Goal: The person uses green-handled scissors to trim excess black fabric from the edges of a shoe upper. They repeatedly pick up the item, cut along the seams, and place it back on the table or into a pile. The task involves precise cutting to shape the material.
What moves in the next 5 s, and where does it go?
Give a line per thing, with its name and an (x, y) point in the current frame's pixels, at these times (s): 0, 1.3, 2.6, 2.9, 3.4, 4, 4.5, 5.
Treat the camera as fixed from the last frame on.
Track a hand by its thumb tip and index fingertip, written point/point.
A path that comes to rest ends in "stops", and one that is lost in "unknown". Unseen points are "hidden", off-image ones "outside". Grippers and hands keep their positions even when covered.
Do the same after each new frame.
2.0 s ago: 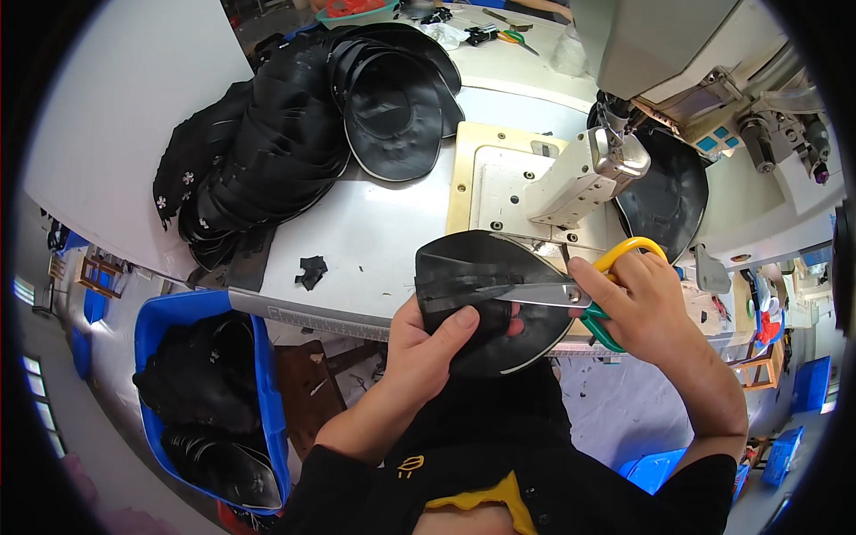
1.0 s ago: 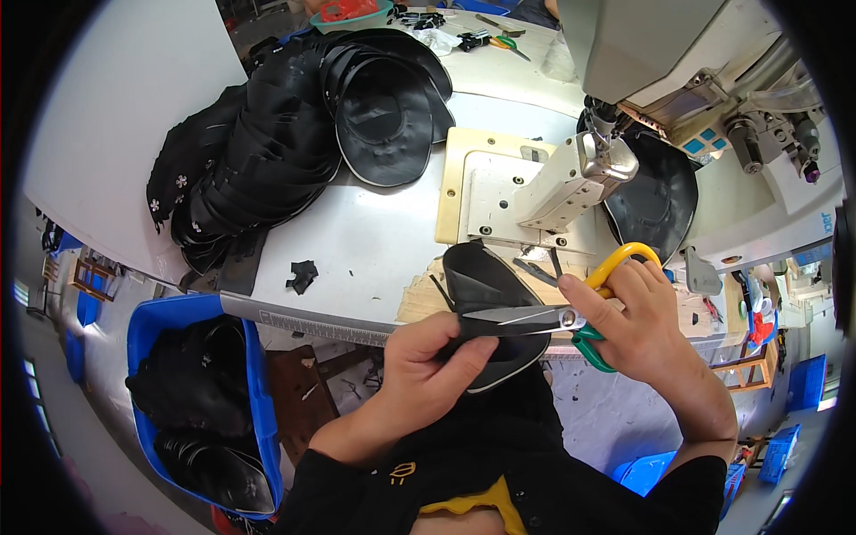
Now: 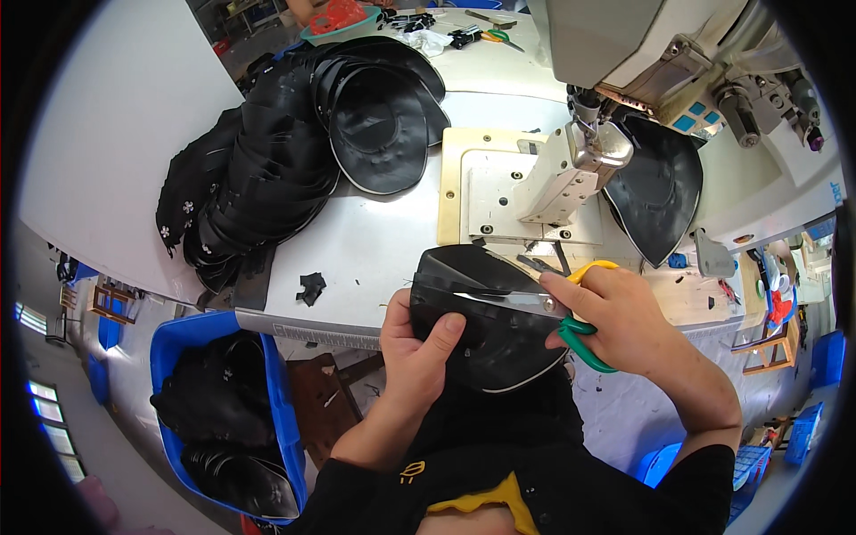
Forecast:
green and yellow handled scissors: (552, 305) (533, 297) (724, 260) (681, 234) (697, 250) (691, 276) (772, 375) (752, 307)
black shoe upper: (487, 321) (480, 320) (678, 227) (632, 203) (639, 214) (602, 303) (721, 358) (683, 322)
left hand: (459, 315)/(441, 297) (439, 308)/(421, 285) (654, 284)/(688, 228) (606, 285)/(626, 239) (601, 280)/(643, 257) (554, 369)/(586, 367) (573, 324)/(598, 302) (587, 303)/(570, 258)
right hand: (551, 343)/(544, 282) (537, 331)/(528, 272) (701, 260)/(705, 230) (663, 236)/(691, 222) (671, 258)/(696, 235) (667, 279)/(692, 258) (753, 367)/(774, 343) (737, 316)/(742, 278)

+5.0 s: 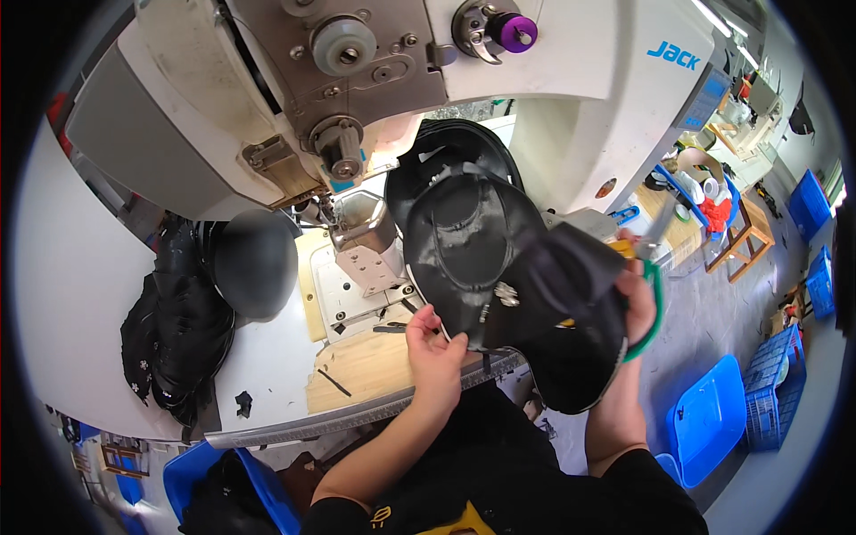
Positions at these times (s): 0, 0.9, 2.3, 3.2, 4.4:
green and yellow handled scissors: (645, 254) (566, 283) (541, 280) (560, 234) (697, 261)
black shoe upper: (562, 314) (483, 332) (474, 341) (485, 318) (592, 291)
left hand: (463, 338)/(429, 306) (426, 311)/(428, 298) (431, 301)/(424, 298) (440, 302)/(434, 290) (520, 334)/(510, 293)
right hand: (625, 275)/(618, 231) (553, 303)/(561, 264) (530, 299)/(531, 263) (550, 252)/(562, 218) (666, 261)/(701, 244)

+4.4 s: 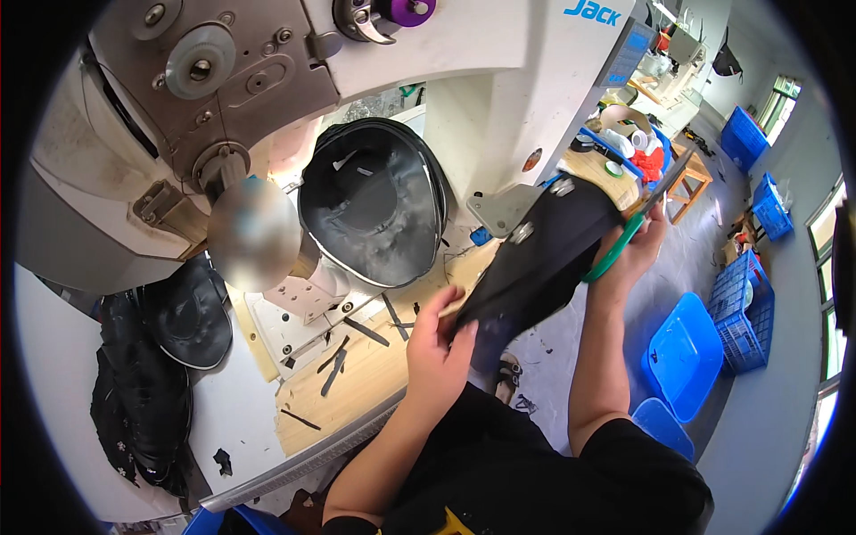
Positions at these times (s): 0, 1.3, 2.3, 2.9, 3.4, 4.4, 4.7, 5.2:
green and yellow handled scissors: (642, 214) (543, 260) (217, 398) (235, 374) (357, 322) (469, 284) (489, 295) (659, 211)
black shoe upper: (538, 267) (576, 215) stops
black shoe upper: (190, 314) (186, 314) (256, 464) (293, 457) (320, 398) (400, 357) (425, 377) (561, 290)
left hand: (472, 327)/(452, 288) (171, 330)/(158, 322) (241, 431)/(202, 408) (248, 416)/(262, 408) (307, 426)/(276, 401) (368, 417)/(320, 387) (373, 398)/(361, 380) (528, 346)/(498, 288)
right hand: (610, 220)/(643, 197) (527, 251)/(550, 209) (240, 404)/(203, 373) (254, 393)/(228, 352) (354, 336)/(351, 278) (444, 307)/(460, 253) (457, 319)/(472, 250) (626, 211)/(640, 197)

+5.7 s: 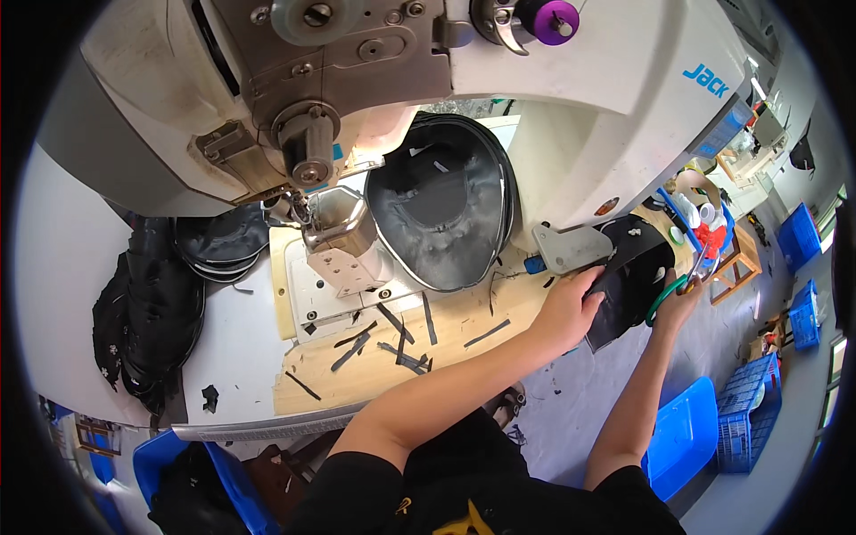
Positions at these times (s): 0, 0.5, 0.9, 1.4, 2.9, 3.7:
green and yellow handled scissors: (690, 277) (684, 289) (743, 326) (624, 344) (381, 332) (381, 332)
black shoe upper: (642, 238) (640, 274) (670, 301) (465, 349) (249, 355) (255, 354)
black shoe upper: (626, 284) (621, 292) (674, 328) (511, 368) (267, 337) (269, 334)
stack of black shoe uppers: (441, 201) (441, 201) (441, 201) (441, 201) (469, 226) (492, 217)
left hand: (602, 293)/(602, 263) (592, 303)/(578, 277) (587, 346)/(567, 286) (479, 372)/(441, 316) (327, 377)/(317, 368) (335, 373)/(329, 369)
right hand: (671, 268)/(693, 274) (665, 285)/(683, 276) (715, 308)/(747, 288) (574, 367)/(615, 286) (459, 147)/(468, 105) (490, 151)/(494, 136)

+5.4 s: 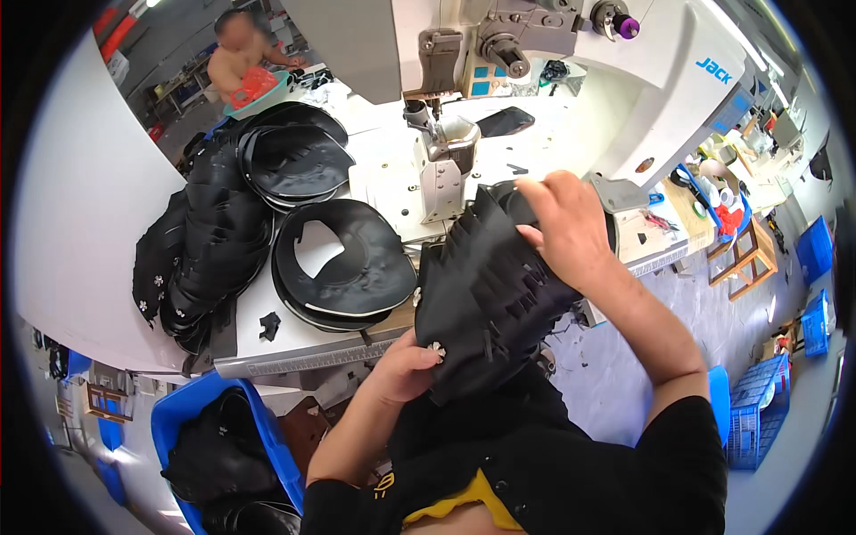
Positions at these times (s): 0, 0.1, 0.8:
stack of black shoe uppers: (502, 288) (498, 287) (513, 260)
left hand: (440, 358)/(469, 317) (439, 369)/(470, 327) (488, 363)/(487, 327)
right hand: (534, 220)/(527, 192) (531, 223)/(548, 195) (602, 270)/(559, 231)

